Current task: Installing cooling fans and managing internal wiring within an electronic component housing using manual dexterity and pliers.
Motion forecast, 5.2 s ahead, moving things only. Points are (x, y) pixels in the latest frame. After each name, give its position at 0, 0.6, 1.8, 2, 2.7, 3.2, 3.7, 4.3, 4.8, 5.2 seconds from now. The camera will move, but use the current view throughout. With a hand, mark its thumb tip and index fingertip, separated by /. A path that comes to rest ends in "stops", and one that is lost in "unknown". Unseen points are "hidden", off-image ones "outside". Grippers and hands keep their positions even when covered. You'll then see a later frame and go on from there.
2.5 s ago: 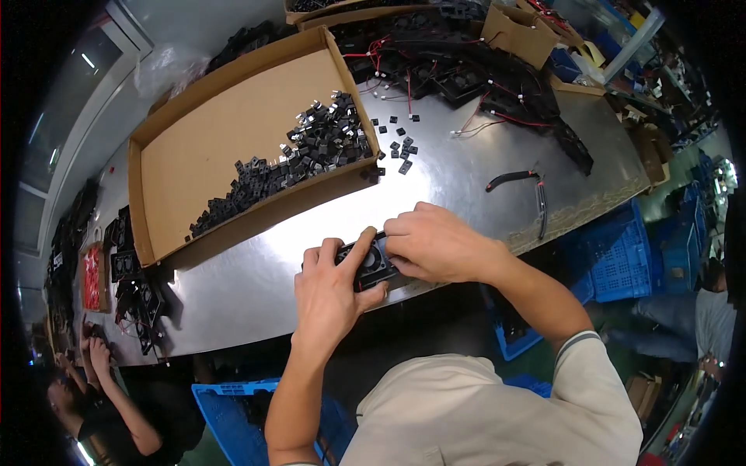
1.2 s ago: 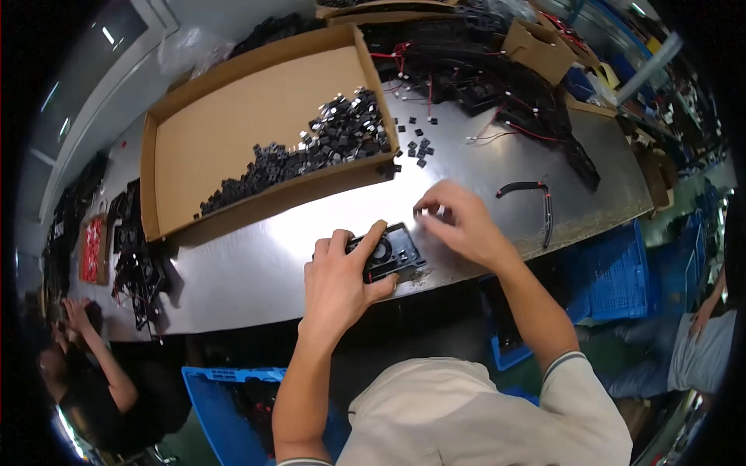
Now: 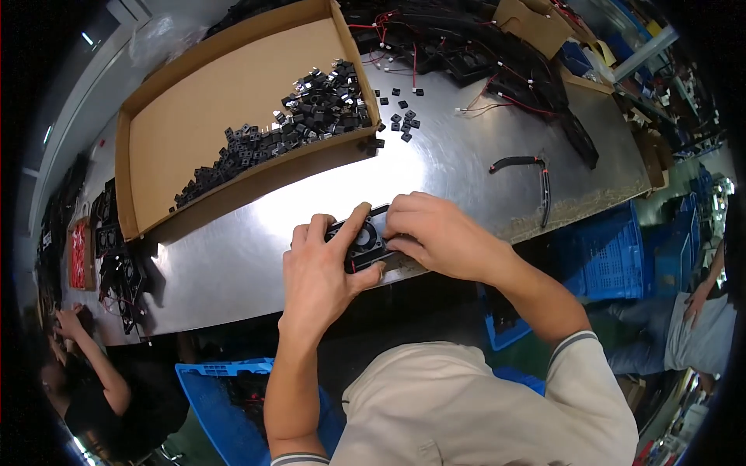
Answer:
black-handled pliers: (535, 175) (535, 175) (463, 191) (430, 211) (433, 230) (434, 227) (432, 228) (430, 230) (448, 225) (440, 228)
right hand: (396, 246)/(393, 232) (546, 228)/(551, 160) (562, 149)/(429, 170) (500, 154)/(394, 204) (500, 222)/(393, 230) (512, 211)/(404, 195) (518, 212)/(404, 197) (519, 216)/(405, 199) (547, 208)/(430, 191) (531, 213)/(415, 196)

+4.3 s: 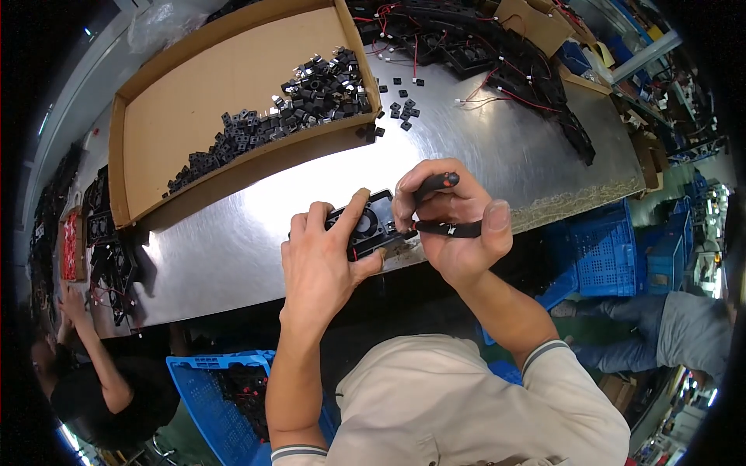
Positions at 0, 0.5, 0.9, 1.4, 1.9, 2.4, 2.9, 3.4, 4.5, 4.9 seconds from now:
black-handled pliers: (432, 213) (448, 210) (441, 212) (412, 267) (413, 184) (421, 199) (410, 201) (428, 195) (419, 200) (421, 211)
left hand: (368, 257)/(358, 196) (368, 257)/(359, 196) (372, 258)/(362, 197) (361, 255)/(384, 196) (367, 252)/(377, 201) (381, 258)/(362, 199) (379, 259)/(363, 199) (361, 248)/(383, 193) (381, 257)/(364, 199) (381, 255)/(368, 196)
right hand: (521, 201)/(404, 184) (547, 195)/(430, 177) (532, 199)/(414, 182) (422, 283)/(384, 281) (475, 152)/(373, 187) (494, 170)/(387, 170) (460, 182)/(377, 174) (471, 193)/(399, 246) (515, 171)/(387, 158) (499, 196)/(386, 184)

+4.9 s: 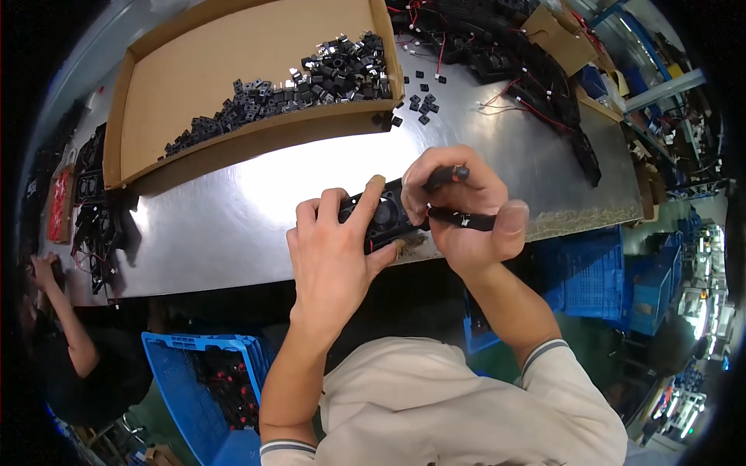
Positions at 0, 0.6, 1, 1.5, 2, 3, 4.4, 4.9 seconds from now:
black-handled pliers: (445, 204) (437, 190) (434, 186) (482, 257) (495, 226) (442, 181) (524, 158) (528, 163)
left hand: (381, 248)/(377, 184) (380, 250)/(379, 186) (382, 251)/(381, 185) (389, 244)/(384, 182) (386, 247)/(379, 185) (385, 250)/(385, 185) (99, 161)/(87, 119) (466, 31)/(464, 6)
right hand: (534, 198)/(406, 172) (528, 179)/(401, 161) (527, 170)/(396, 157) (549, 324)/(469, 254) (588, 260)/(483, 199) (519, 136)/(413, 152) (480, 192)/(489, 155) (484, 179)/(495, 154)

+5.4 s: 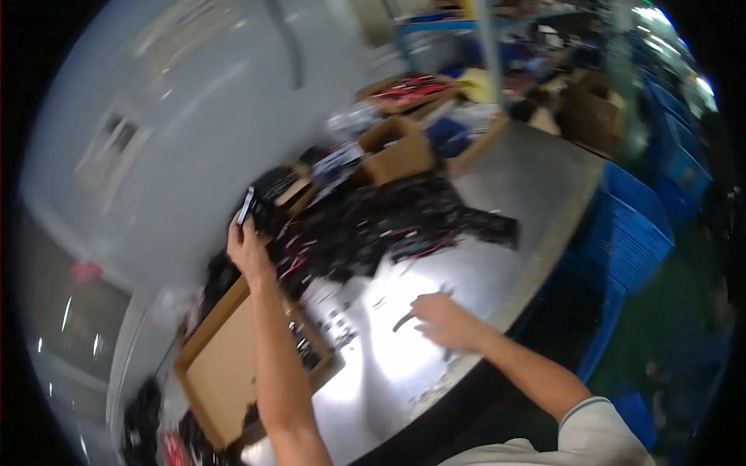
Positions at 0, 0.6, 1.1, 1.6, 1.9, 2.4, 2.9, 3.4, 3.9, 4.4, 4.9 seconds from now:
black dual-fan housing: (256, 212) (224, 404) (208, 414) (343, 457) (333, 447) (320, 460) (314, 459) (317, 459) (325, 458) (345, 432) (340, 430)
small black USB connector: hidden hidden hidden hidden hidden hidden (321, 387) (321, 432) (324, 438) (376, 416) (366, 420)
left hand: (248, 221)/(246, 212) (206, 418)/(207, 414) (196, 435)/(193, 426) (340, 439)/(328, 420) (365, 449)/(321, 423) (336, 454)/(311, 434) (302, 458)/(298, 431) (310, 461)/(309, 433) (331, 462)/(314, 438) (369, 444)/(354, 421) (359, 443)/(344, 423)
right hand: (420, 332)/(412, 315) outside outside (350, 422)/(344, 419) (346, 425)/(344, 420) (308, 357)/(296, 355) (325, 388)/(315, 378) (329, 436)/(319, 426) (329, 441)/(323, 435) (380, 421)/(366, 412) (379, 416)/(363, 410)

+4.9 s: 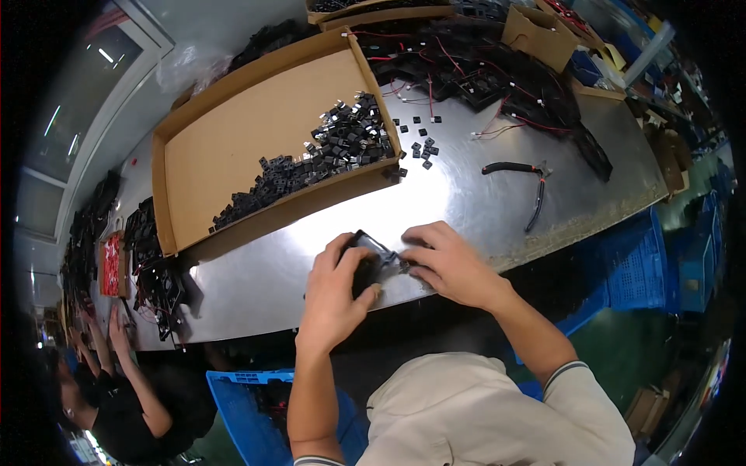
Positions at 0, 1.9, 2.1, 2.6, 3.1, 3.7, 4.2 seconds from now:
black dual-fan housing: (369, 262) (335, 270) (335, 270) (335, 270) (346, 254) (349, 278) (380, 259)
small black USB connector: (402, 261) (387, 288) (392, 290) (419, 263) (414, 249) (368, 263) (406, 255)
left hand: (374, 290)/(369, 255) (384, 304)/(377, 283) (391, 304)/(386, 283) (342, 322)/(373, 305) (355, 273)/(338, 234) (358, 288)/(345, 245) (387, 283)/(385, 251)
right hand: (419, 263)/(405, 246) (405, 293)/(399, 282) (409, 295)/(402, 285) (424, 275)/(414, 255) (422, 261)/(412, 243) (382, 272)/(372, 259) (417, 259)/(407, 240)

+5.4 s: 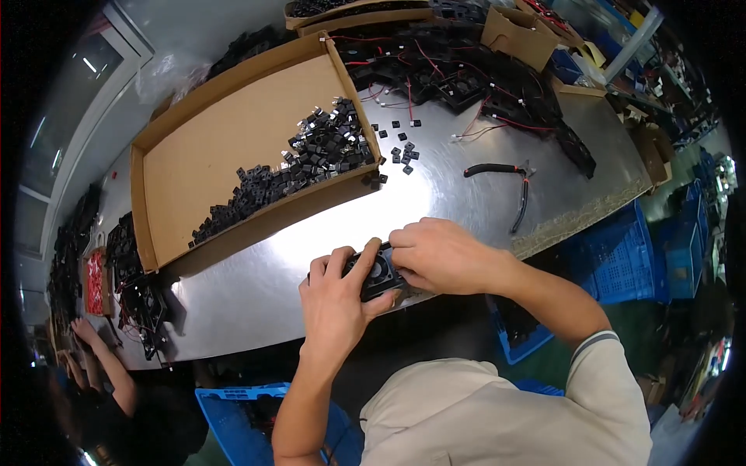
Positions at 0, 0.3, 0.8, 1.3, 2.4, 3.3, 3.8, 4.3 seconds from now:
black dual-fan housing: (375, 271) (379, 270) (375, 273) (387, 251) (374, 271) stops
small black square cap: hidden hidden hidden hidden hidden hidden (391, 189) (400, 264)
left hand: (386, 295)/(374, 243) (386, 296)/(373, 243) (388, 297)/(372, 246) (385, 305)/(360, 263) (384, 294)/(373, 241) stops
right hand: (406, 273)/(406, 263) (408, 266)/(406, 258) (406, 273)/(407, 263) (310, 337)/(307, 315) (406, 268)/(406, 260) (401, 264)/(397, 249) (401, 199)/(400, 188) (409, 270)/(407, 257)

